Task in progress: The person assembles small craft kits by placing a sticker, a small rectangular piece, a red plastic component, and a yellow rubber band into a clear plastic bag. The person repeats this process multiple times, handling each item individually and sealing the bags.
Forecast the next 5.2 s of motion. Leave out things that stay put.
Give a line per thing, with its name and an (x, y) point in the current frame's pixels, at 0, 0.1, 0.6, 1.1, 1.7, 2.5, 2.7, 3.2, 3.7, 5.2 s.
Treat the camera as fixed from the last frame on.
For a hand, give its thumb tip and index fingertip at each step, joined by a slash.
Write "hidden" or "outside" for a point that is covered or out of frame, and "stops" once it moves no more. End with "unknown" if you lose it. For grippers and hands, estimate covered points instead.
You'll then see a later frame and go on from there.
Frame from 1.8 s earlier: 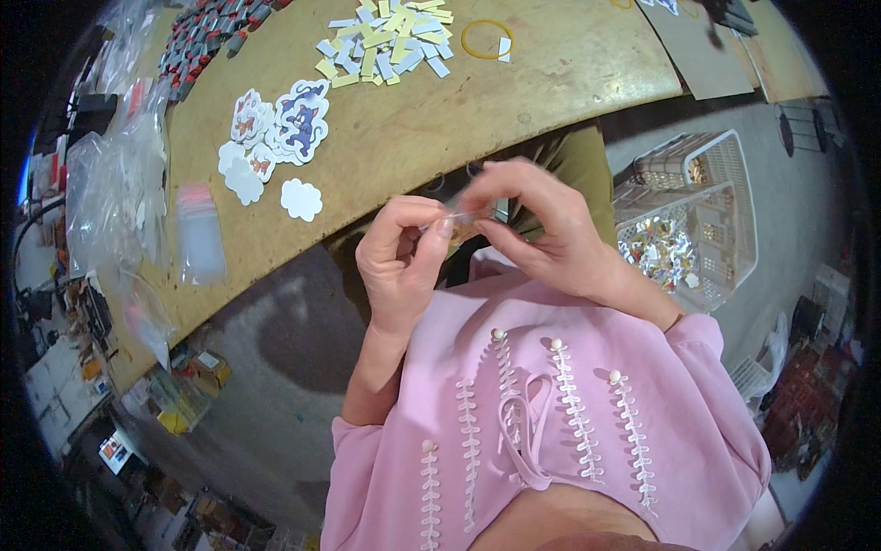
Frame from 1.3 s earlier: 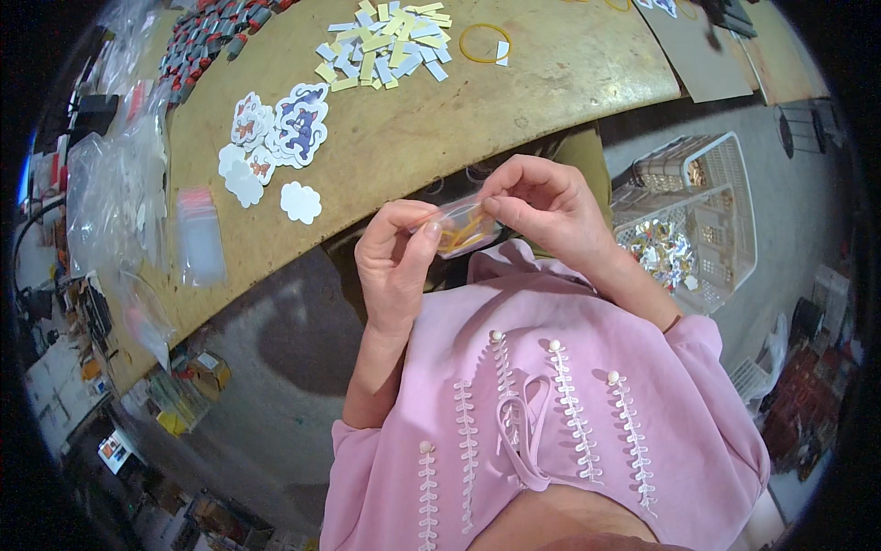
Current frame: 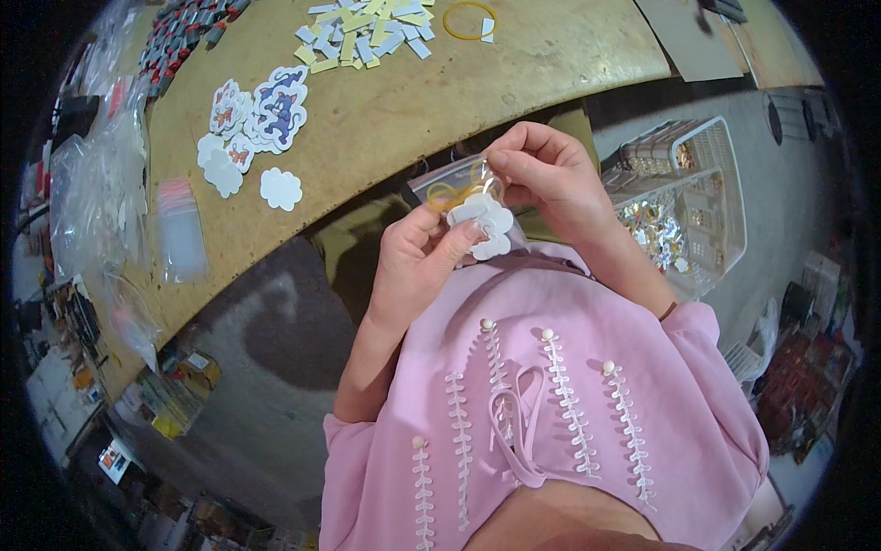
clear zip bag with craft kit: (468, 207) (469, 210) (481, 231) (502, 191) hidden hidden hidden hidden hidden hidden
clear zip bag: hidden hidden hidden hidden (183, 221) (191, 221) (189, 223) (177, 244) (386, 279) (427, 249)
left hand: (470, 222)/(477, 200) (452, 221)/(472, 210) (443, 235)/(464, 228) (378, 233)/(391, 218) (188, 226)/(182, 237) (180, 232)/(172, 241) (182, 233)/(183, 240) (147, 256)/(152, 249) (385, 261)/(368, 263) (418, 282)/(416, 273)
right hand: (494, 148)/(486, 156) (497, 148)/(486, 152) (514, 147)/(459, 165) (521, 179)/(493, 158) (649, 172)/(651, 173) (467, 210)/(454, 209) (472, 217)/(459, 213) (445, 226)/(435, 217) (418, 279)/(428, 291) (470, 261)/(449, 249)

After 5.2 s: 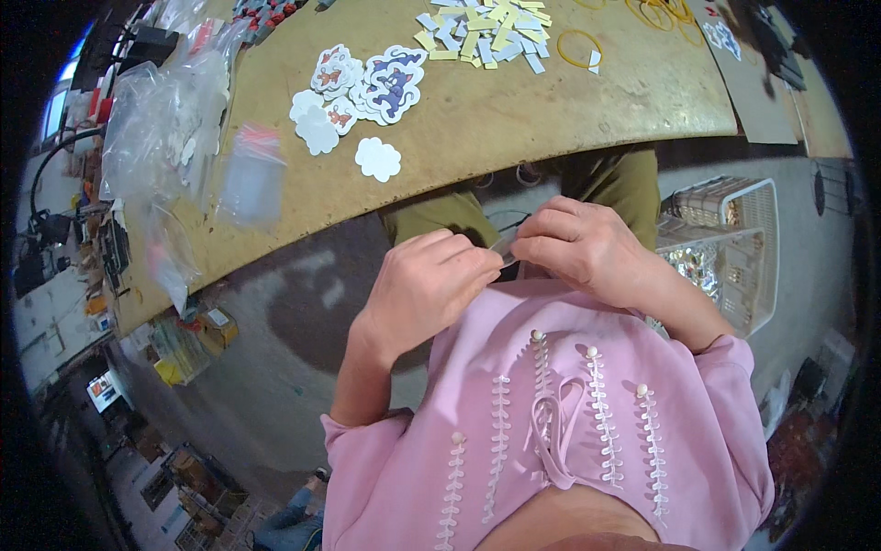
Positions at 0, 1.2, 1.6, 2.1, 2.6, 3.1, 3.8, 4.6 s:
clear zip bag: (505, 248) (503, 222) (493, 234) (497, 231) (493, 239) (491, 232) (490, 213) (500, 220)
large butterfly sticker: hidden (497, 198) (493, 229) hidden hidden hidden hidden hidden
small flower-shaped sticker: (377, 158) (377, 158) (377, 158) (377, 158) (398, 174) (370, 155) (503, 229) hidden
left hand: (489, 277)/(490, 268) (462, 210)/(462, 196) (485, 237)/(484, 218) (485, 256)/(490, 233) (408, 199)/(391, 159) (369, 167)/(365, 152) (481, 238)/(486, 223) (319, 78)/(316, 60)
right hand: (540, 267)/(526, 252) (531, 231)/(516, 217) (523, 253)/(499, 241) (523, 259)/(507, 241) (532, 250)/(518, 238) (530, 248)/(517, 234) (519, 259)/(515, 236) (533, 249)/(521, 228)

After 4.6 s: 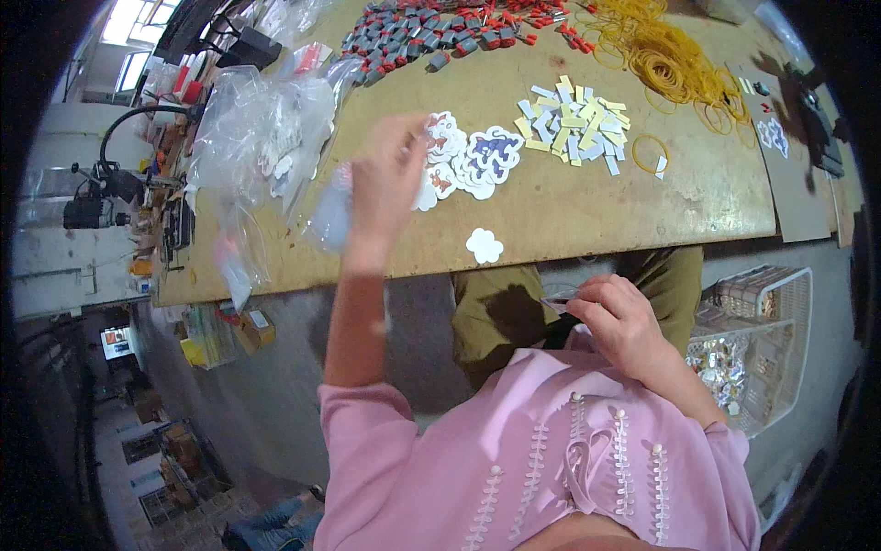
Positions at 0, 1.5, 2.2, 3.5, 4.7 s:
clear zip bag: (559, 299) (585, 281) (632, 272) (631, 270) (615, 275)
small flower-shaped sticker: (483, 245) (448, 200) hidden hidden hidden
bunch of yellow rubber bands: hidden hidden hidden (629, 60) (638, 220)
left hand: (421, 141)/(421, 124) (447, 211)/(443, 192) (536, 74)/(536, 63) (631, 42)/(624, 44) (623, 206)/(629, 216)
right hand: (583, 327)/(575, 308) (598, 313)/(598, 296) (644, 305)/(648, 287) (629, 327)/(648, 289) (616, 327)/(622, 305)

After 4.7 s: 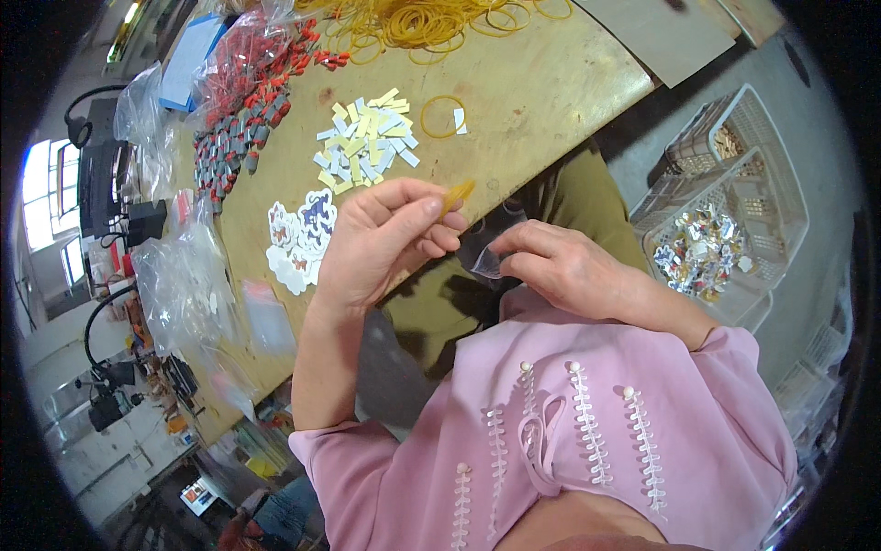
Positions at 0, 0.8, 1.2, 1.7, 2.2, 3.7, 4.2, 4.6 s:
clear zip bag: (493, 245) (488, 254) (486, 256) (483, 269) (479, 286) (464, 301) stops
bunch of yellow rubber bands: (457, 196) (443, 234) (444, 240) (475, 275) (467, 286) (465, 299) stops
left hand: (427, 198)/(448, 197) (427, 244)/(439, 245) (433, 251)/(442, 250) (455, 294)/(460, 279) (449, 292)/(453, 281) (450, 323)/(435, 303) (453, 295)/(451, 286) (446, 296)/(445, 287)
right hand: (524, 291)/(514, 271) (516, 295)/(504, 283) (516, 295)/(504, 279) (507, 293)/(493, 277) (499, 301)/(470, 284) (492, 311)/(480, 302) (479, 286)/(470, 278) (475, 273)/(473, 273)

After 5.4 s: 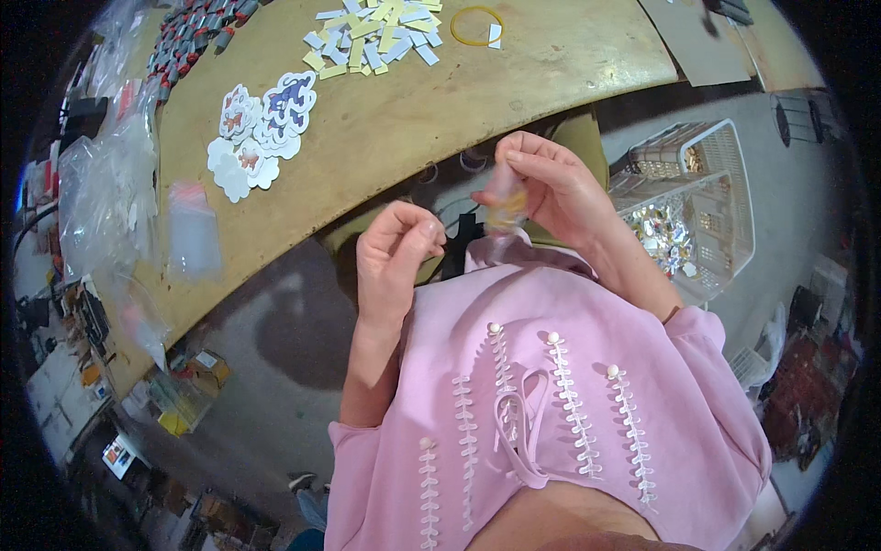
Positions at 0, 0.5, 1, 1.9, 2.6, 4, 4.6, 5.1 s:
clear zip bag: hidden (190, 230) (198, 223) (199, 227) (385, 237) (432, 254) (437, 246) (437, 248)
left hand: (429, 225)/(435, 229) (246, 235)/(219, 232) (220, 225)/(205, 223) (213, 237)/(211, 245) (410, 276)/(420, 260) (429, 281)/(424, 274) (318, 118)/(297, 104) (310, 116)/(290, 100)
right hand: (511, 152)/(496, 154) (666, 213)/(669, 212) (613, 152)/(610, 149) (444, 228)/(441, 221) (431, 225)/(437, 245) (471, 264)/(452, 252) stops

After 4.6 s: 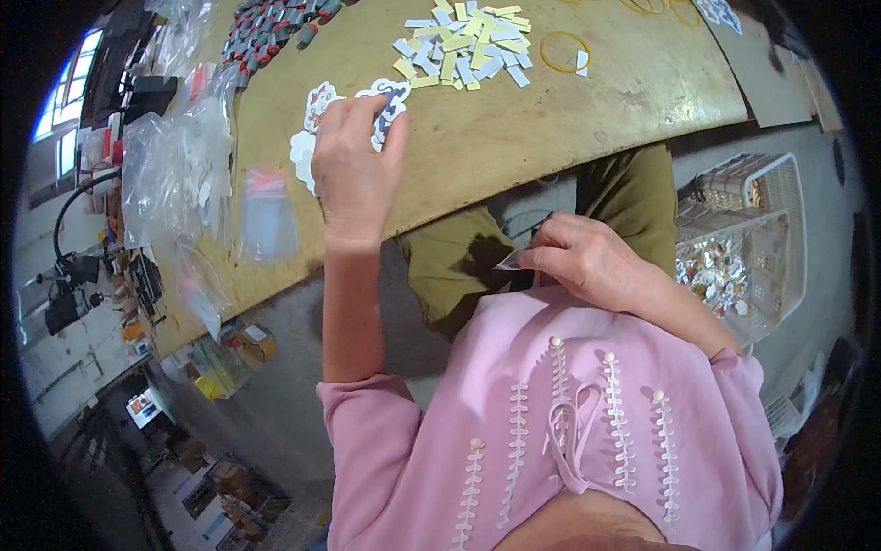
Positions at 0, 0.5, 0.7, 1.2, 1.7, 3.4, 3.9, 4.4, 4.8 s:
clear zip bag: (511, 260) (509, 262) (508, 258) (517, 244) (502, 241) (505, 246) stops
large butterfly sticker: hidden (382, 103) (383, 105) (382, 103) (497, 217) hidden hidden hidden hidden
left hand: (402, 123)/(382, 107) (395, 120)/(374, 103) (385, 117)/(375, 106) (369, 110)/(370, 103) (452, 234)/(436, 223) (335, 184)/(308, 162) (368, 182)/(336, 155) (339, 188)/(316, 172) (328, 190)/(318, 176)
right hand: (547, 270)/(529, 262) (543, 275)/(525, 264) (543, 273)/(525, 259) (548, 266)/(535, 253) (533, 250)/(512, 236) (538, 262)/(523, 249) stops

